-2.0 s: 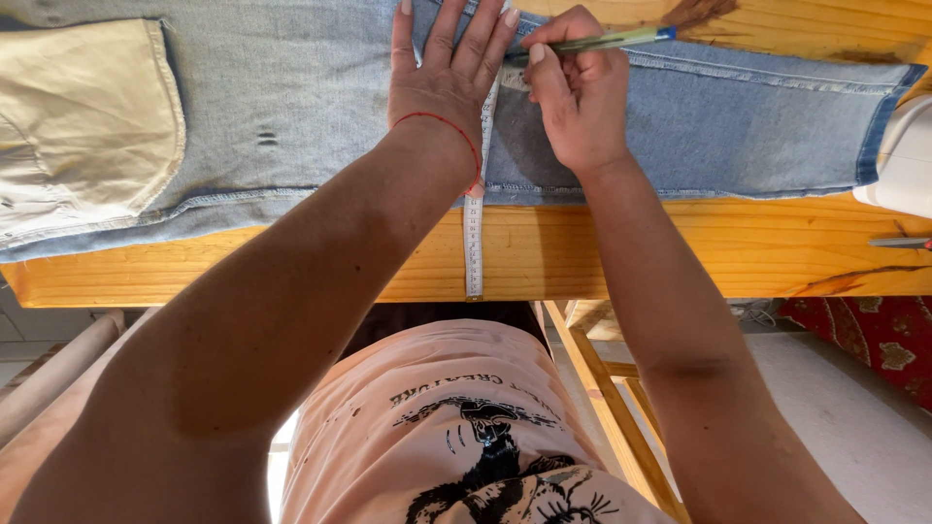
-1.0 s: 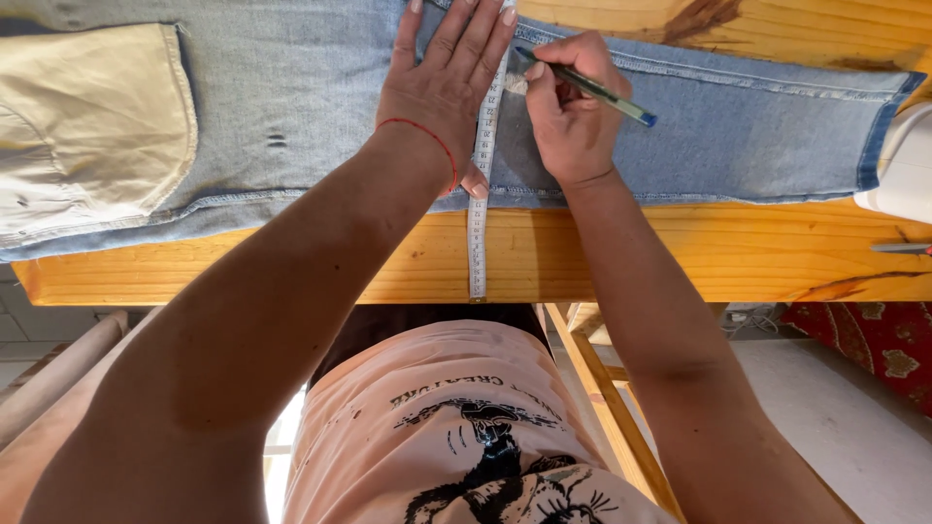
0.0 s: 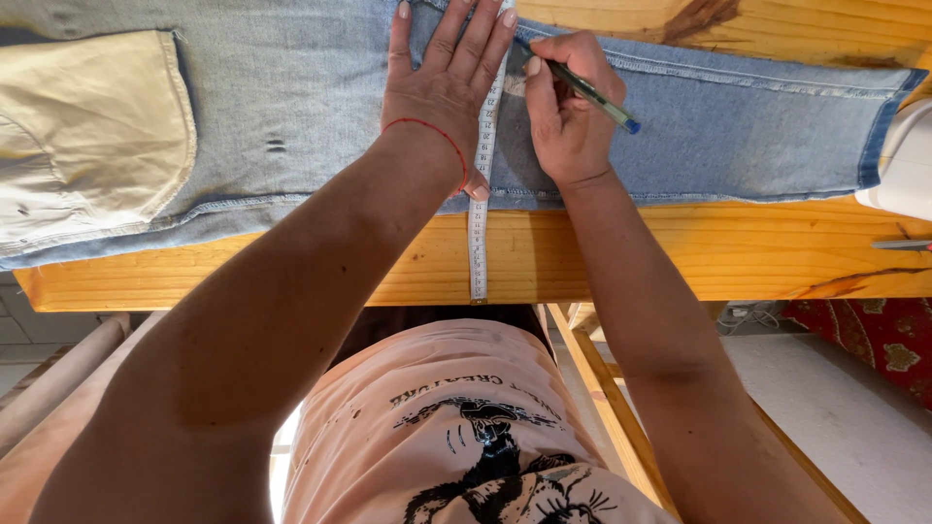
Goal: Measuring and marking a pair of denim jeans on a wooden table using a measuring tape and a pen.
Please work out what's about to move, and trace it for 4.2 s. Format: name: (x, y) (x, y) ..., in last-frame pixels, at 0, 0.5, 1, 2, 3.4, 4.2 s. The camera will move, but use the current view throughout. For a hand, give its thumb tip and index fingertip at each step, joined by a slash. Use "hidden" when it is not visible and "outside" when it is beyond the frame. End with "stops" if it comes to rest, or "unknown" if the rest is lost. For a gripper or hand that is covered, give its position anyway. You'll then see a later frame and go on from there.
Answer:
green and blue ballpoint pen: (580, 86) (586, 90) (590, 161) (560, 209) (553, 230) (617, 23)
white and yellow measuring tape: (485, 153) (485, 154) (453, 143) (472, 54) (473, 57) (479, 16)
left hand: (479, 201)/(512, 17) (480, 203)/(511, 18) (453, 201)/(475, 22) (476, 200)/(516, 110) (479, 185)/(518, 107) (479, 185)/(509, 98)
right hand: (533, 61)/(533, 50) (538, 69)/(535, 67) (540, 140)/(538, 131) (519, 193)/(511, 193) (516, 214)/(508, 218) (555, 22)/(547, 25)

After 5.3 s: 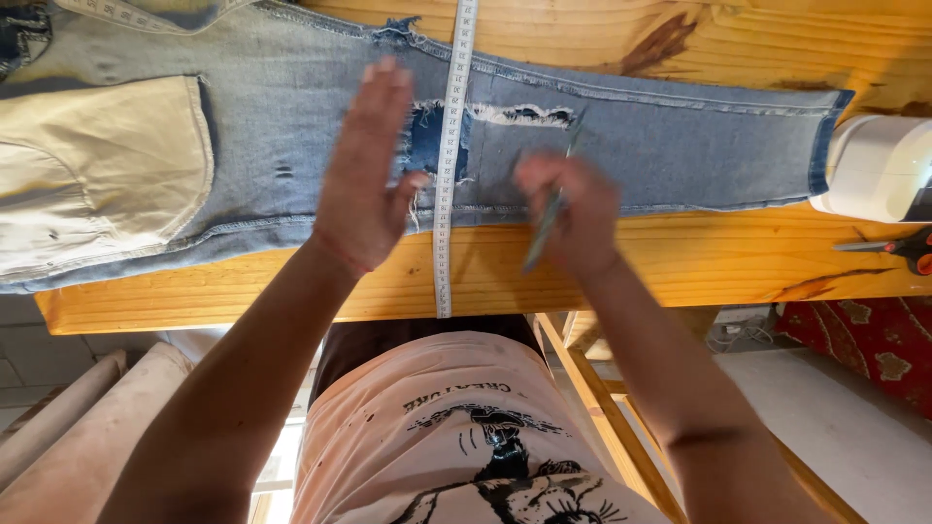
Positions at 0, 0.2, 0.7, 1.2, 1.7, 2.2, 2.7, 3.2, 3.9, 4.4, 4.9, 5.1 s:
green and blue ballpoint pen: (552, 204) (461, 289) (489, 283) outside (646, 67) (590, 13) (607, 7) stops
white and yellow measuring tape: (462, 51) (464, 51) (468, 7) (409, 6) stops
left hand: (421, 183)/(408, 83) (360, 202)/(355, 146) (376, 283)/(376, 249) (369, 273)/(366, 238) (435, 204)/(410, 91) (472, 216)/(471, 108) (494, 230)/(496, 121) (497, 230)/(498, 122) (497, 231)/(490, 117) (484, 208)/(448, 89) (386, 141)/(298, 38) (348, 126)/(251, 18)
right hand: (536, 186)/(529, 200) (428, 305)/(453, 275) (475, 270)/(492, 255) outside (642, 75)/(638, 41) (599, 41)/(636, 33) (534, 166)/(592, 86) (547, 160)/(604, 83) stops

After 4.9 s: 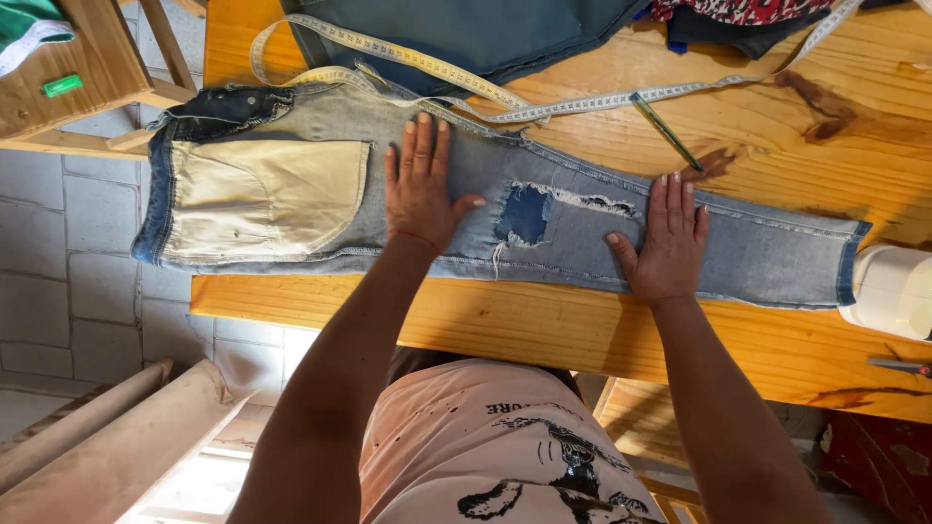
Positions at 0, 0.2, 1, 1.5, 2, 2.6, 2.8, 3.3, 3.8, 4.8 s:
left hand: (487, 201)/(445, 124) (460, 187)/(417, 107) (454, 173)/(410, 105) (553, 266)/(537, 175) (571, 281)/(558, 188) (549, 205)/(551, 184) (553, 206)/(551, 194) (558, 201)/(554, 206) (557, 196)/(559, 196) (556, 176)/(558, 184)
right hand: (606, 236)/(659, 180) (606, 236)/(659, 180) (615, 231)/(663, 180) (606, 235)/(662, 180) (605, 234)/(661, 179) (611, 228)/(660, 178) (591, 211)/(599, 204) (575, 208)/(584, 198) (582, 198)/(589, 201) (586, 201)/(588, 201)

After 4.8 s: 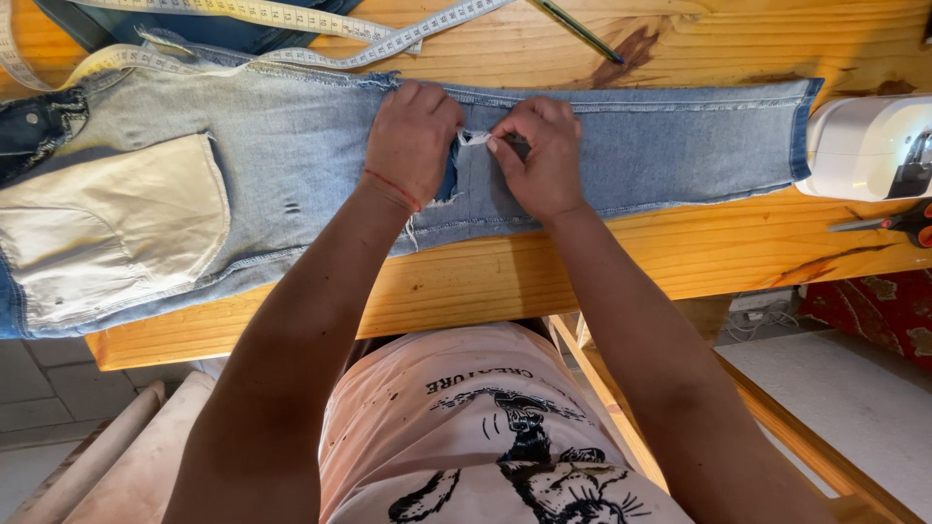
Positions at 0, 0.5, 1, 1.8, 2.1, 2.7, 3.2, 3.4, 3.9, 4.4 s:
left hand: (450, 119)/(453, 128) (469, 151)/(452, 145) (458, 138)/(444, 141) (475, 193)/(482, 132) (476, 197)/(473, 127) (475, 196)/(472, 127) (476, 197)/(472, 127) (476, 197)/(471, 127) (476, 196)/(470, 125) (451, 160)/(451, 127)
right hand: (492, 140)/(494, 141) (489, 137)/(491, 137) (489, 136)/(492, 138) (490, 132)/(495, 134) (526, 123)/(513, 110) (544, 132)/(540, 131) (545, 143)/(550, 133) (547, 146)/(559, 129) (543, 145)/(535, 121) (482, 156)/(480, 129)

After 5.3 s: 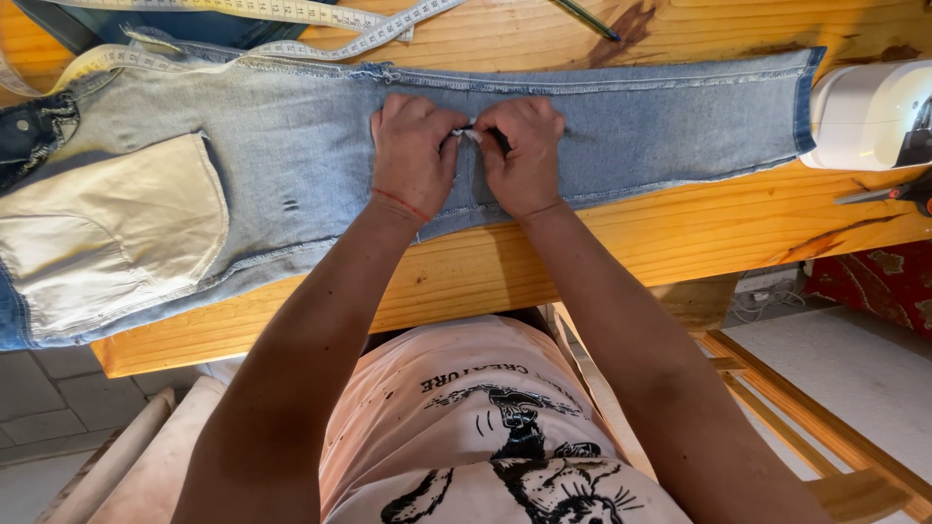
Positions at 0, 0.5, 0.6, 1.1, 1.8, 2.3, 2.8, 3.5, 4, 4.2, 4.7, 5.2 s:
inside-out blue denim jeans: (341, 157) (340, 157) (339, 157) (335, 159) (341, 155) (339, 153) (339, 153) (338, 152) (342, 152) (340, 152) (337, 150) (365, 157)
left hand: (451, 139)/(463, 128) (455, 122)/(440, 125) (455, 122)/(439, 125) (430, 144)/(440, 133) (447, 211)/(467, 212) (449, 170)/(438, 170) (458, 160)/(457, 162) (450, 145)/(449, 111) (453, 148)/(450, 151) (454, 134)/(444, 127) (469, 164)/(472, 123) (474, 193)/(454, 114)
right hand: (490, 136)/(476, 132) (475, 121)/(480, 112) (474, 120)/(479, 109) (476, 121)/(477, 105) (469, 113)/(479, 108) (465, 113)/(479, 107) (463, 114)/(481, 106) (470, 118)/(480, 115) (475, 137)/(477, 134) (473, 127)/(482, 129) (481, 117)/(481, 119) (480, 171)/(468, 136)

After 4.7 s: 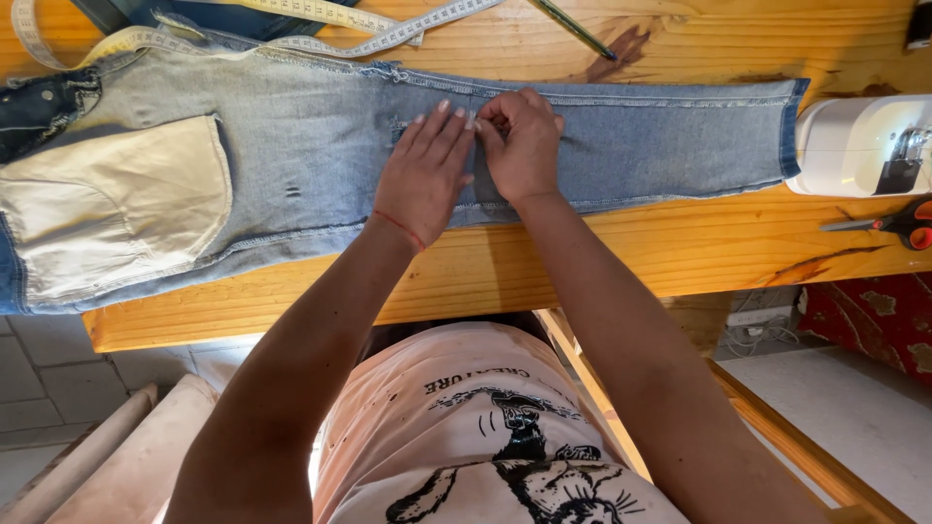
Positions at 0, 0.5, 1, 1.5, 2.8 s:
inside-out blue denim jeans: (344, 151) (370, 161) stops
left hand: (468, 167)/(473, 127) (471, 196)/(457, 118) (464, 219)/(479, 134) (463, 208)/(458, 165) (419, 214)/(427, 142)
right hand: (482, 124)/(482, 125) (477, 173)/(468, 138) (481, 178)/(482, 126) outside (908, 251)/(888, 257)

